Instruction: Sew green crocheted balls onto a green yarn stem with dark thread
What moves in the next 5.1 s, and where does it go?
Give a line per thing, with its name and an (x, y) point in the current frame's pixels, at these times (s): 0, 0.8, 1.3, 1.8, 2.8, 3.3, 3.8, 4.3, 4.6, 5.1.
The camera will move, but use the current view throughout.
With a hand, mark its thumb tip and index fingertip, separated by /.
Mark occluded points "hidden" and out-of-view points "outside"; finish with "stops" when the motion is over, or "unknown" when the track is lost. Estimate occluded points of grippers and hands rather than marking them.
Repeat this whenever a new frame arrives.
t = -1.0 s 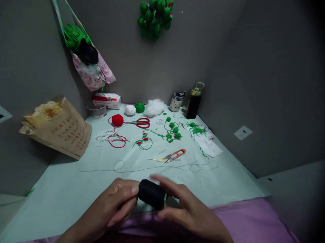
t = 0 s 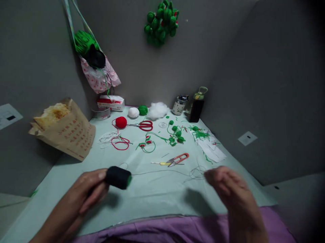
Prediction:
black thread spool: (119, 178) (131, 182) (118, 165) (105, 147) (149, 143) (162, 161) (228, 155) (231, 159) stops
orange thread snips: (178, 159) (178, 159) (178, 159) (176, 160) (176, 158) (177, 156) (191, 147) (198, 142) (196, 145) (193, 150)
length of dark thread: (178, 172) (176, 174) (177, 173) (166, 172) (210, 171) (215, 171) (173, 171) (174, 172) (167, 170) (146, 173)
left hand: (108, 168)/(91, 204) (121, 175)/(104, 206) unknown
right hand: (217, 172)/(212, 179) (201, 182)/(197, 193) (249, 164)/(250, 159) (185, 155)/(178, 157) (148, 152)/(150, 155) (171, 163)/(165, 155) (233, 156)/(234, 151) (196, 143)/(197, 140) (175, 142)/(171, 141) (143, 153)/(144, 156)

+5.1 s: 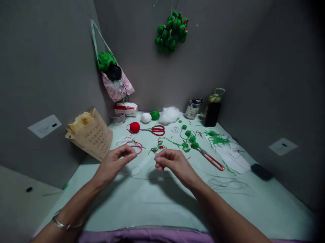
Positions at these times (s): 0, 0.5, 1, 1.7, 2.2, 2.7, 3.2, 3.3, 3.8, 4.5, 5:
length of dark thread: (157, 178) (157, 179) (169, 178) (169, 171) stops
left hand: (136, 154)/(134, 157) (103, 171)/(102, 174) (149, 161)/(149, 167) (164, 155)/(165, 149) (161, 148)/(160, 143) (164, 153)/(165, 153) (163, 155)/(162, 156) (163, 154)/(162, 155) (160, 144)/(162, 143) (166, 152)/(164, 151) (165, 151)/(165, 154)
right hand: (154, 158)/(156, 161) (158, 153)/(155, 155) (167, 145)/(165, 151) (166, 150)/(166, 157) (167, 151)/(166, 157) (165, 154)/(165, 160) (164, 154)/(163, 159) (164, 154)/(164, 159) (168, 149)/(168, 156) (166, 152)/(166, 157) (166, 152)/(165, 157)

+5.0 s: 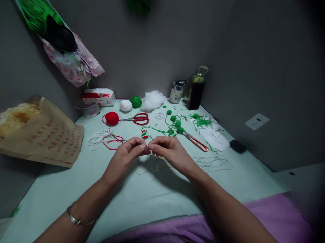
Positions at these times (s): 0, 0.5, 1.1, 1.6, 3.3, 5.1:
length of dark thread: (153, 169) (153, 169) (152, 169) (154, 169) (146, 166) (145, 140)
left hand: (147, 144)/(147, 148) (140, 138)/(142, 138) (150, 146)/(149, 144) (150, 147)/(149, 144) (86, 176)/(91, 157) (62, 128)/(69, 139)
right hand: (148, 146)/(147, 151) (151, 143)/(152, 148) (149, 143)/(150, 149) (149, 144)/(150, 149) (226, 129)/(227, 139) (240, 152)/(234, 155)

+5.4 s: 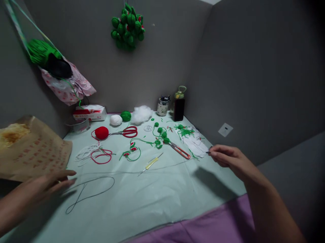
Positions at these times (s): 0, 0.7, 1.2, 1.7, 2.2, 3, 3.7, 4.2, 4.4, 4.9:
length of dark thread: (129, 173) (106, 177) (99, 179) (95, 180) (123, 174) (94, 180) (135, 173) (133, 172) (129, 173) (128, 173)
left hand: (73, 178)/(68, 172) (157, 156)/(159, 167) (147, 153)/(149, 164) (146, 153)/(148, 163) (128, 156)/(127, 166) (144, 166)/(142, 178) (130, 164)/(128, 176) (121, 161)/(120, 172) (113, 158)/(114, 169) (119, 168)/(117, 180)
right hand: (210, 153)/(209, 156) (183, 149)/(176, 155) (174, 163)/(174, 165) (148, 171)/(152, 172) (224, 159)/(219, 165) (215, 158)/(206, 133) (227, 149)/(222, 155) (198, 155)/(196, 155) (198, 164)/(195, 166) (217, 153)/(219, 163)

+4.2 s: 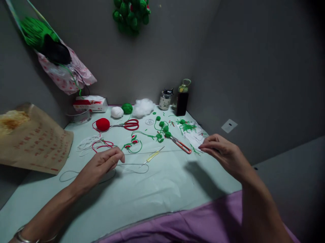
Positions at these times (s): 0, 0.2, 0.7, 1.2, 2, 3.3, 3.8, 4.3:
length of dark thread: (135, 164) (131, 164) (130, 164) (115, 167) (114, 163) (131, 187) (130, 188) (131, 185)
left hand: (123, 153)/(122, 163) (115, 150)/(115, 160) (121, 159)/(119, 171) (140, 196)/(138, 207) (158, 155)/(158, 160) (153, 155)/(153, 157) (153, 156)/(153, 160) (153, 154)/(153, 155)
right hand: (201, 149)/(199, 149) (201, 158)/(197, 160) (221, 148)/(223, 158) (208, 134)/(204, 142) (161, 146)/(148, 151) (161, 143)/(161, 147) stops

